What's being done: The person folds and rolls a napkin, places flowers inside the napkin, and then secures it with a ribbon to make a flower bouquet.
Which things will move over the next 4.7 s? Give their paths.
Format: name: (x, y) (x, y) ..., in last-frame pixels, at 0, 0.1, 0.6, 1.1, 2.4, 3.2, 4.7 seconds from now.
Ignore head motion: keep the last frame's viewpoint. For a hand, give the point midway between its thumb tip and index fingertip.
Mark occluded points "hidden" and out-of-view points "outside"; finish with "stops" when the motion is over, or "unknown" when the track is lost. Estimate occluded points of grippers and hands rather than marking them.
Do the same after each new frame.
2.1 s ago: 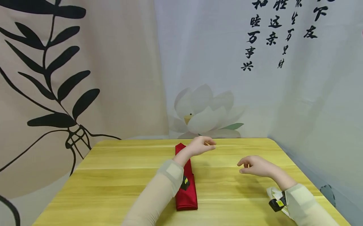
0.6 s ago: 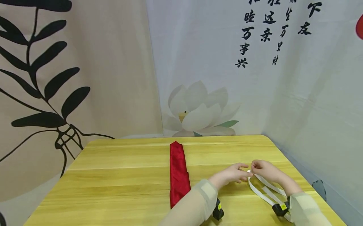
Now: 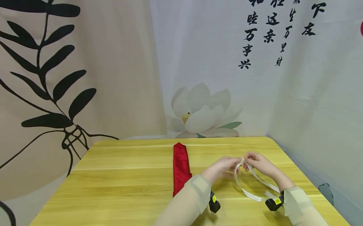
white satin ribbon: (254, 174) (251, 173) (233, 170) (218, 163) (184, 148) (182, 158) (179, 164)
left hand: (239, 162) (236, 160) (222, 156) (204, 154) (155, 148) (137, 160) (125, 172)
right hand: (241, 161) (239, 160) (222, 156) (205, 154) (207, 152) (219, 159) (224, 163)

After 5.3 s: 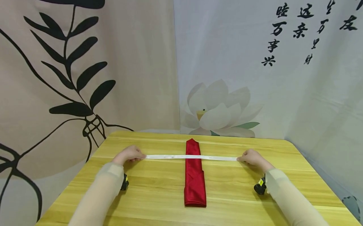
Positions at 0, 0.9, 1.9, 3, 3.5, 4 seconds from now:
white satin ribbon: (192, 157) (193, 149) (193, 142) (194, 139) stops
left hand: (140, 158) (144, 151) (148, 144) (150, 139) stops
right hand: (238, 159) (236, 151) (234, 145) (232, 143) stops

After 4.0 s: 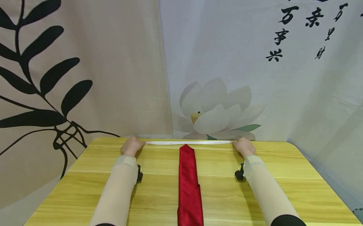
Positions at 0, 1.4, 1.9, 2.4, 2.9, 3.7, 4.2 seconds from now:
white satin ribbon: (189, 143) (192, 145) (195, 148) (197, 153) (197, 157) (198, 163) (199, 167)
left hand: (140, 146) (139, 146) (137, 150) (135, 155) (133, 159) (129, 164) (128, 169)
right hand: (231, 144) (231, 148) (232, 152) (234, 156) (234, 160) (237, 166) (239, 170)

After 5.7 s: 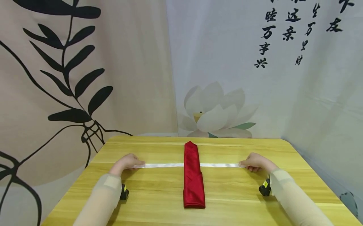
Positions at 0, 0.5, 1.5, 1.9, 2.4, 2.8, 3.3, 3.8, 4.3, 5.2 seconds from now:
left hand: (138, 165) (138, 162) (163, 153) (172, 157) (173, 157) (174, 156) (175, 154) (176, 153) (175, 149) (175, 143)
right hand: (239, 166) (239, 160) (213, 149) (205, 155) (207, 157) (207, 157) (203, 156) (202, 154) (198, 153) (197, 149)

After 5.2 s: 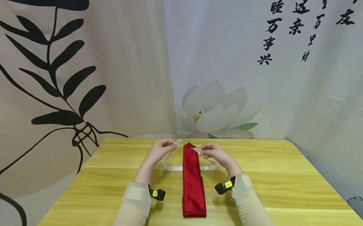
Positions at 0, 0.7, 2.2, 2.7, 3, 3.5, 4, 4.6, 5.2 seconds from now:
white satin ribbon: (202, 168) (202, 168) (192, 154) (192, 153) (191, 153) (190, 154) (191, 162) stops
left hand: (173, 146) (177, 147) (183, 151) (182, 152) (181, 150) (175, 151) (172, 157) (164, 158) (151, 156)
right hand: (197, 152) (192, 150) (188, 149) (190, 149) (194, 150) (200, 153) (203, 158) (208, 158) (216, 159)

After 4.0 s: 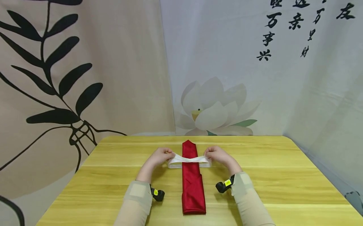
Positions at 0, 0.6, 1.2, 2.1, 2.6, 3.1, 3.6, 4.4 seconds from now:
left hand: (171, 155) (163, 156) (150, 154) (144, 156) (144, 157) (144, 157) (142, 155) (182, 157)
right hand: (202, 155) (207, 156) (215, 156) (225, 158) (231, 158) (232, 157) (237, 155) (198, 151)

